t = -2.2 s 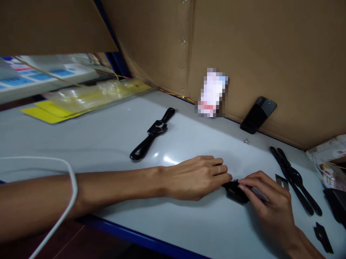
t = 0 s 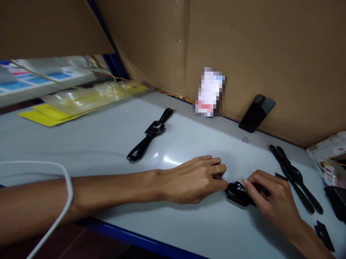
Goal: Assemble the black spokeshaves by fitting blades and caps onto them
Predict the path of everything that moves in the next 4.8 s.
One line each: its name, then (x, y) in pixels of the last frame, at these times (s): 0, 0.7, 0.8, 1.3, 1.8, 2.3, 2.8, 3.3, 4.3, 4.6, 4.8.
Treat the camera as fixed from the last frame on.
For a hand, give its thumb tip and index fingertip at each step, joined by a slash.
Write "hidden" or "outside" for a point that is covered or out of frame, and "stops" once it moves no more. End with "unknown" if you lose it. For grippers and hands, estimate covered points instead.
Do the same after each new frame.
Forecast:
left hand: (215, 183)/(221, 190) (214, 182)/(221, 189) (213, 183)/(220, 190) (218, 184)/(224, 189) (218, 185)/(230, 182) (219, 185)/(230, 182) (220, 184)/(230, 182) (218, 184)/(228, 183) (218, 185)/(229, 183) (219, 186)/(228, 185) (218, 191)/(226, 190)
right hand: (244, 181)/(246, 196) (242, 185)/(238, 193) (244, 184)/(242, 195) (243, 184)/(242, 196) (247, 179)/(244, 190) (245, 190)/(242, 198) (243, 192)/(234, 191) (245, 189)/(236, 184) (246, 186)/(245, 186) (241, 187)/(245, 196) (240, 186)/(243, 201)

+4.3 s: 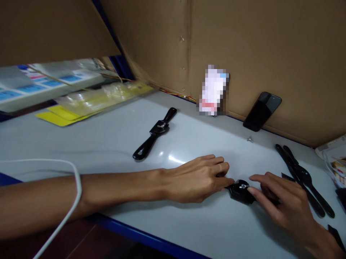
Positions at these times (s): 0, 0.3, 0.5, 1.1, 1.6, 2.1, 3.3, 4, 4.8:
black spokeshave: (241, 192) (240, 192) (237, 192) (217, 172) (187, 156) (176, 158) (165, 140) stops
black spokeshave: (304, 176) (304, 176) (304, 176) (304, 176) (305, 177) (316, 174) (243, 203) (237, 194) (234, 187)
small silver screw: (250, 139) (250, 139) (250, 139) (250, 139) (250, 139) (250, 139) (250, 139) (248, 140) (261, 166)
left hand: (222, 185)/(233, 183) (223, 186)/(232, 185) (222, 191)/(230, 190) (206, 152)/(212, 159) (214, 160)/(205, 165) (210, 155)/(190, 159) (228, 212)/(230, 187) (221, 183)/(225, 179) (215, 174)/(223, 177)
right hand: (251, 187)/(250, 186) (246, 187)/(250, 197) (245, 186)/(248, 202) (298, 152)/(300, 170) (294, 174)/(302, 175) (299, 161)/(305, 164) (249, 210)/(243, 190) (246, 139)/(249, 136) (261, 162)/(260, 168)

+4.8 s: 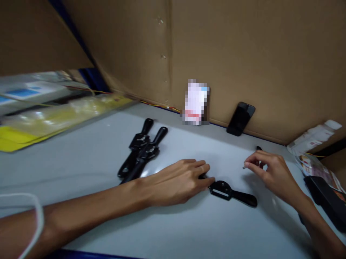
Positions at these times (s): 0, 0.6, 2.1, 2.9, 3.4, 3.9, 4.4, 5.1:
black spokeshave: (221, 190) (221, 190) (222, 190) (223, 192) (223, 192) (222, 192) (222, 192) (225, 197)
black spokeshave: (259, 151) (259, 151) (259, 151) (259, 160) (245, 173) (247, 164) stops
slotted steel blade: (270, 179) (270, 179) (268, 177) (250, 177) (250, 177) (243, 182) (245, 183) (227, 187)
black spokeshave cap: (270, 159) (270, 159) (270, 159) (253, 160) (239, 162) (236, 157) stops
small silver screw: (244, 167) (245, 151) (245, 151) (245, 151) (245, 151) (245, 151) hidden hidden
left hand: (203, 181)/(211, 182) (204, 181)/(215, 186) (203, 182)/(214, 183) (204, 183)/(212, 184) (206, 184)/(210, 184) (207, 185)/(215, 184) (204, 182)/(213, 185) (210, 190)/(210, 191)
right hand: (244, 164)/(244, 169) (286, 179)/(287, 179) (273, 185)/(267, 176) (251, 158)/(252, 156) (249, 179)/(246, 177) (245, 184)/(243, 178) (248, 187)/(244, 174) (230, 186)/(232, 186)

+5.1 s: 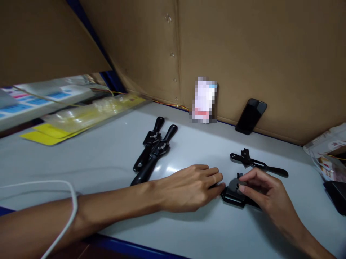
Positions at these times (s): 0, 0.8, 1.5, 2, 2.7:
slotted steel blade: (235, 186) (231, 194) stops
right hand: (239, 186)/(241, 186) (238, 189)/(232, 191) stops

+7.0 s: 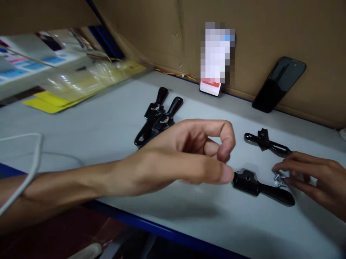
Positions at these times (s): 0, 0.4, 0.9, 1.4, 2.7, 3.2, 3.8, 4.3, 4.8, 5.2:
small silver screw: (277, 177) (277, 177) (269, 165) (268, 165) (248, 178) (251, 178) (249, 180) (250, 179) (251, 179) (255, 180)
right hand: (282, 175)/(273, 175) (275, 175)/(271, 174) (271, 166)/(273, 170) (267, 163)/(264, 166) (261, 168)/(256, 176) (267, 177)/(253, 181) (267, 183)/(249, 181) (266, 179)/(250, 179) (275, 171)/(261, 171) (271, 175)/(257, 178)

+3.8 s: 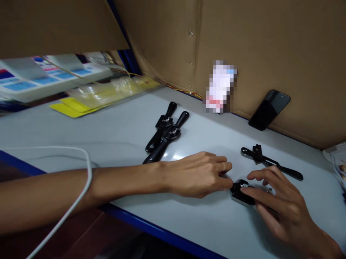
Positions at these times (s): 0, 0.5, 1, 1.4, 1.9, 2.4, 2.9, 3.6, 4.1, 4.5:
black spokeshave: (243, 192) (243, 192) (242, 192) (241, 192) (241, 191) (241, 186) stops
black spokeshave cap: (243, 193) (243, 193) (242, 193) (241, 193) (241, 191) (241, 187) stops
small silver screw: (244, 186) (245, 186) (246, 186) (249, 187) (249, 187) (249, 182) stops
left hand: (220, 179)/(220, 185) (220, 179)/(219, 185) (223, 186)/(225, 183) (226, 183)/(232, 183) (225, 185)/(228, 182) (225, 181)/(228, 178) (224, 183)/(228, 179) (225, 182)/(230, 178) (224, 184)/(229, 179) (226, 185)/(229, 182)
right hand: (259, 193)/(244, 190) (259, 190)/(245, 189) (266, 183)/(254, 181) (263, 186)/(251, 189) (260, 192)/(242, 192) (257, 188)/(242, 177) (247, 195)/(242, 180) (251, 195)/(251, 191) (251, 195)/(251, 191) (250, 187)/(251, 189)

